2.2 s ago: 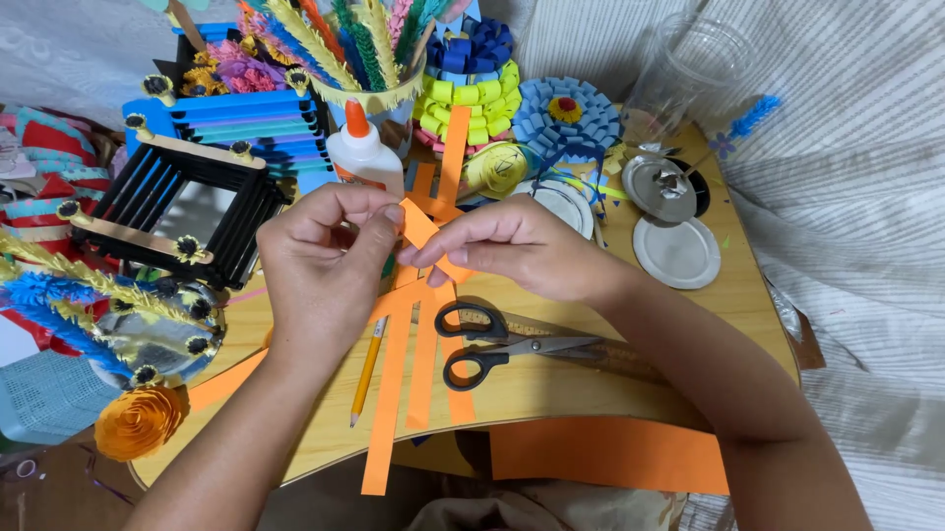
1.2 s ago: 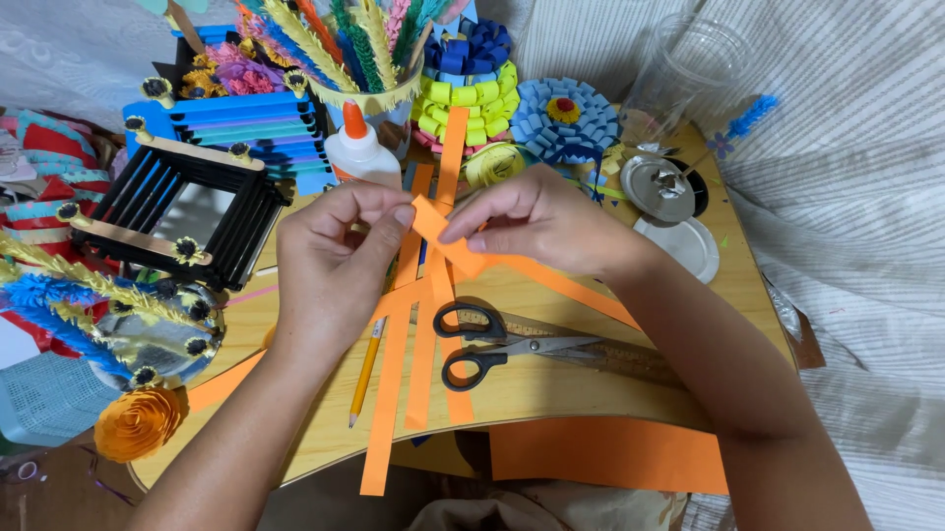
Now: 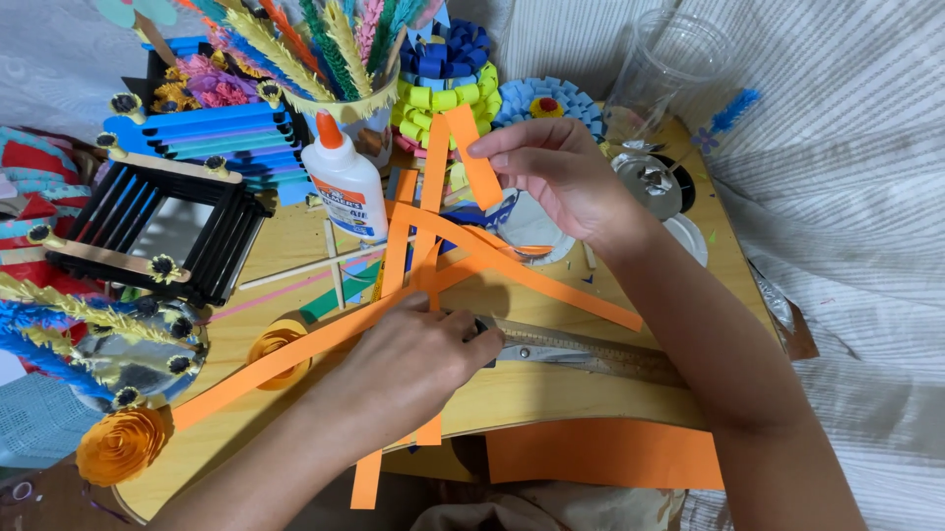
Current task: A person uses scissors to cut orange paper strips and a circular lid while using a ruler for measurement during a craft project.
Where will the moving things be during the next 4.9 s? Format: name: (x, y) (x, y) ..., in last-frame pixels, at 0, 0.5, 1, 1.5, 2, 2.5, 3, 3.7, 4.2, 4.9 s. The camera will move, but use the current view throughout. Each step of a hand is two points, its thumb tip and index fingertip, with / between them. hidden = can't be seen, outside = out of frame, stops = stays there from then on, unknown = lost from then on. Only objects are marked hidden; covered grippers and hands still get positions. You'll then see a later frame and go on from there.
black-handled scissors: (511, 351) (417, 246) (413, 246) (419, 254) (450, 308) (496, 348) (533, 367) (542, 366) (524, 375) (524, 375)
short folded orange paper strip: (474, 156) (499, 135) (468, 161) (456, 180) (466, 163) (549, 204) (577, 244) stops
orange paper strip: (520, 271) (520, 271) (520, 271) (520, 271) (520, 271) (520, 271) (520, 271) (474, 260) (512, 239) (488, 225)
left hand: (435, 353)/(494, 336) (329, 300)/(389, 226) (341, 297)/(393, 223) (348, 303)/(404, 229) (374, 333)/(440, 289) (444, 373)/(468, 326) (473, 376)/(490, 359) (477, 357)/(495, 363) (515, 282)/(529, 271) (493, 259)/(491, 310)
right hand: (497, 161)/(479, 143) (510, 149)/(504, 126) (483, 174)/(474, 149) (462, 188)/(458, 168) (473, 168)/(471, 150) (556, 200)/(536, 190) (576, 221)/(571, 196) (477, 262)/(476, 247) (495, 218)/(503, 199) (509, 230)/(493, 197)

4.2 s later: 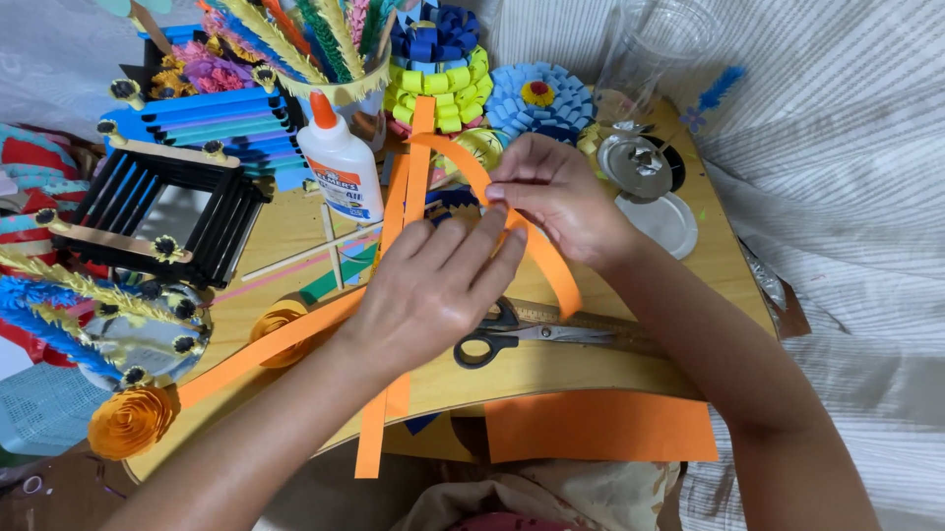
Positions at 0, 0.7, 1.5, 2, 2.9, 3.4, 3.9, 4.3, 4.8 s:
orange paper strip: (502, 204) (476, 189) (453, 259) (456, 272) (471, 288) (469, 285) (467, 284) (449, 270) (434, 253)
left hand: (507, 249)/(520, 239) (485, 229)/(484, 277) (408, 201)/(425, 216) (444, 222)/(429, 229) (462, 237)/(454, 248) (456, 242)/(437, 203) (455, 239)/(446, 217) (425, 208)/(416, 197) (393, 189)/(379, 176)
right hand: (489, 195)/(495, 177) (501, 202)/(485, 171) (458, 268)/(458, 269) (463, 271)/(470, 263) (479, 252)/(470, 249) (480, 257)/(472, 249) (481, 256)/(470, 250) (454, 285)/(448, 280) (459, 283)/(431, 257)

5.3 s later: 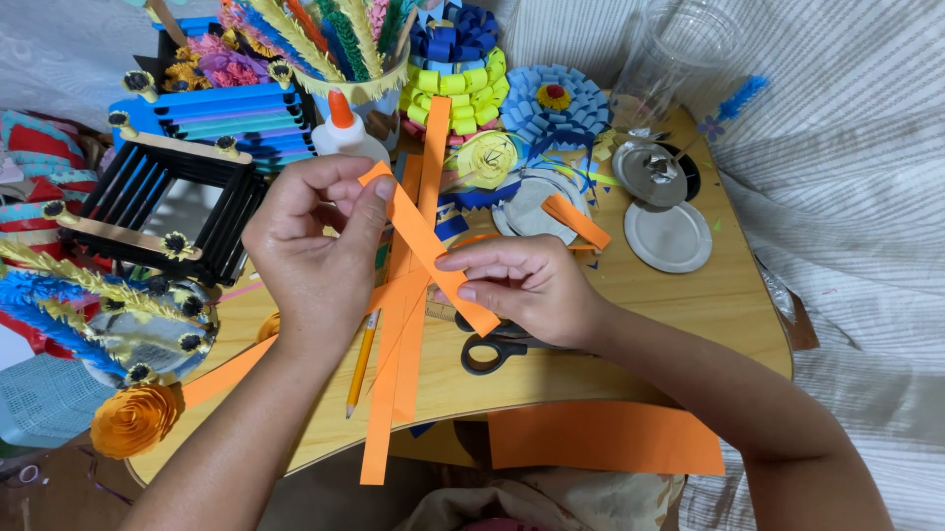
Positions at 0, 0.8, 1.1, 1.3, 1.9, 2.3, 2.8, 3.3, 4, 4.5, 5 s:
black-handled scissors: (523, 342) (523, 342) (523, 342) (523, 342) (523, 342) (538, 341) (532, 342) (435, 244) (447, 252) (442, 263) (516, 365)
orange paper strip: (430, 249) (433, 251) (427, 248) (407, 236) (492, 133) (532, 108) (523, 103) (530, 102) (502, 127) (490, 149) (488, 150)
left hand: (381, 178)/(366, 166) (382, 179)/(368, 171) (376, 177)/(362, 168) (352, 162)/(338, 154) (419, 223)/(413, 229) (475, 353)/(487, 341) (452, 348)/(490, 347) (340, 290)/(399, 220) (369, 289)/(424, 225) (358, 289)/(421, 246) (449, 357)/(467, 367)
right hand: (462, 293)/(442, 264) (460, 289)/(449, 251) (463, 291)/(452, 278) (462, 302)/(450, 285) (525, 222)/(503, 177) (563, 170)/(547, 135) (535, 181)/(531, 139) (539, 178)/(537, 134) (513, 205)/(507, 163) (503, 219)/(496, 177) (505, 220)/(494, 179)

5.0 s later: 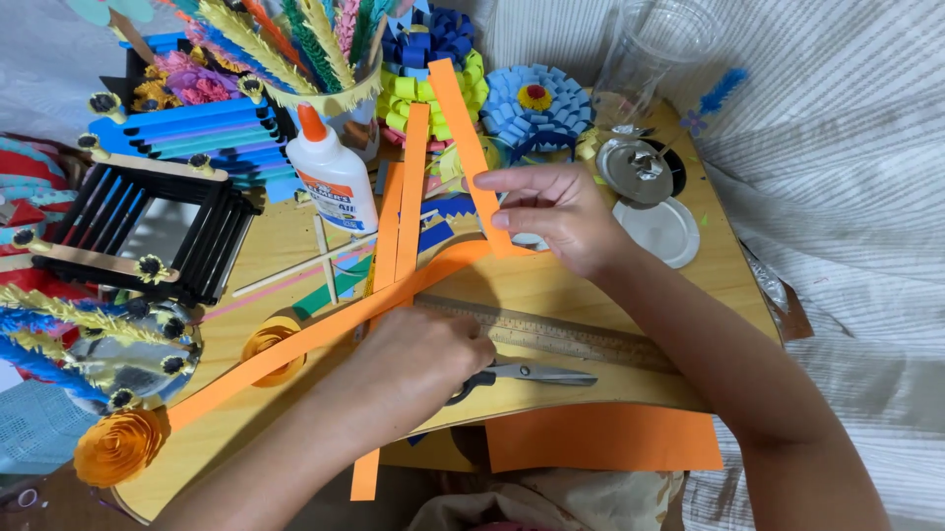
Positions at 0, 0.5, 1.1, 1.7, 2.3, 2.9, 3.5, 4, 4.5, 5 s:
black-handled scissors: (508, 370) (511, 369) (511, 369) (511, 369) (511, 369) (511, 369) (510, 368) (512, 367) (460, 296) (430, 270)
orange paper strip: (471, 155) (447, 212) (480, 265) (478, 256) (479, 262) (481, 253) (500, 198) (522, 194) (531, 188) (521, 198)
left hand: (442, 364)/(460, 374) (434, 253)/(451, 244) (474, 287)/(485, 302) (465, 291)/(466, 284) (462, 294)/(468, 290) (466, 291)/(456, 283) (466, 394)/(471, 367) (441, 360)/(478, 355) (386, 338)/(443, 263) (352, 309)/(407, 242)
right hand: (492, 224)/(479, 184) (477, 268)/(455, 220) (506, 216)/(475, 178) (481, 253)/(474, 233) (474, 249)/(473, 213) (486, 225)/(481, 214) (502, 193)/(497, 146) (520, 190)/(504, 146) (532, 185)/(517, 140) (519, 196)/(508, 150)

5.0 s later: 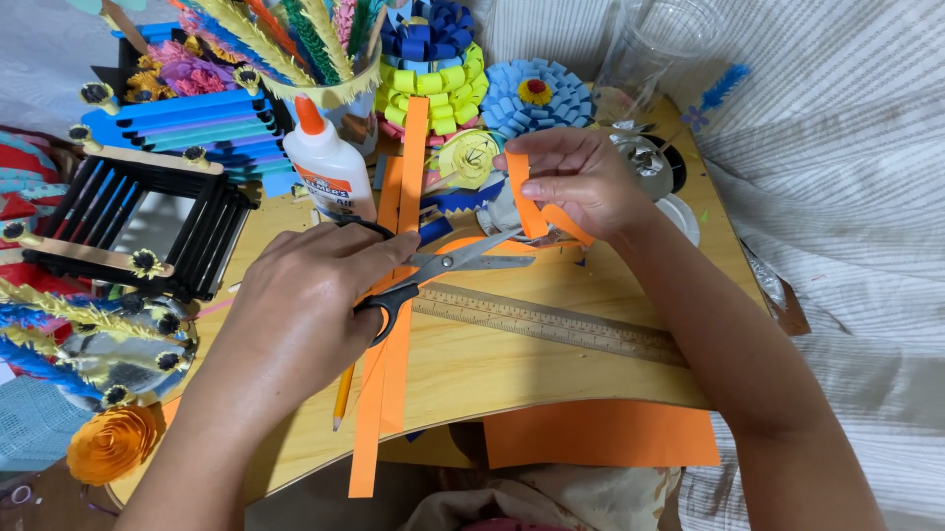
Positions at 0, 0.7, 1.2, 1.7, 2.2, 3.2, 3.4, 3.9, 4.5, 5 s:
black-handled scissors: (433, 267) (436, 271) (440, 274) (473, 324) (526, 358) stops
orange paper strip: (524, 195) (508, 206) (498, 214) (543, 201) (583, 245) stops
orange paper strip: (458, 245) (458, 245) (458, 245) (458, 245) (458, 245) (488, 204) (458, 205) (501, 264) (492, 241) (487, 302)
left hand: (353, 306)/(409, 238) (358, 311)/(416, 243) (361, 311)/(423, 249) (399, 343)/(457, 303) (478, 369)/(487, 359) (476, 294)/(463, 283) (463, 248)/(475, 241) (508, 315)/(504, 331) (476, 280)/(479, 295) (466, 251)/(455, 197)
right hand: (522, 192)/(511, 146) (509, 202)/(496, 158) (494, 210)/(485, 166) (538, 199)/(517, 145) (526, 215)/(517, 194) (485, 223)/(462, 184) (486, 257)/(450, 200) (525, 175)/(499, 133) (509, 191)/(486, 169) (467, 269)/(473, 182)

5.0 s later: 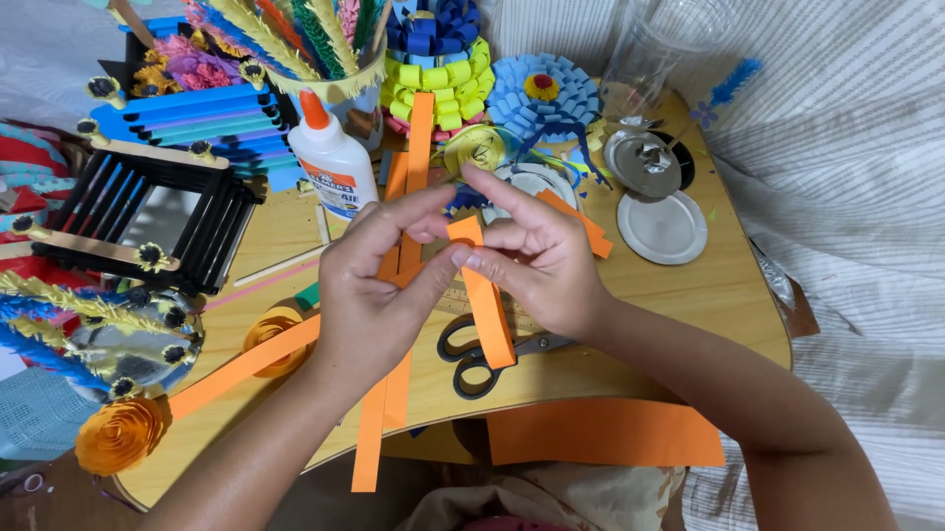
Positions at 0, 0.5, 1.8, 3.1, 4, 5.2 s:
black-handled scissors: (526, 347) (526, 347) (526, 347) (522, 353) (422, 254) (442, 285)
orange paper strip: (484, 295) (478, 299) (418, 254) (499, 136) (526, 117) (483, 178)
left hand: (464, 244)/(452, 190) (450, 239)/(457, 215) (341, 175)/(344, 161) (449, 364)/(474, 362) (346, 299)/(401, 225) (367, 318)/(429, 263)
right hand: (466, 262)/(472, 175) (462, 266)/(461, 191) (447, 294)/(415, 221) (511, 200)/(492, 143) (533, 174)/(520, 108) (493, 226)/(468, 167)

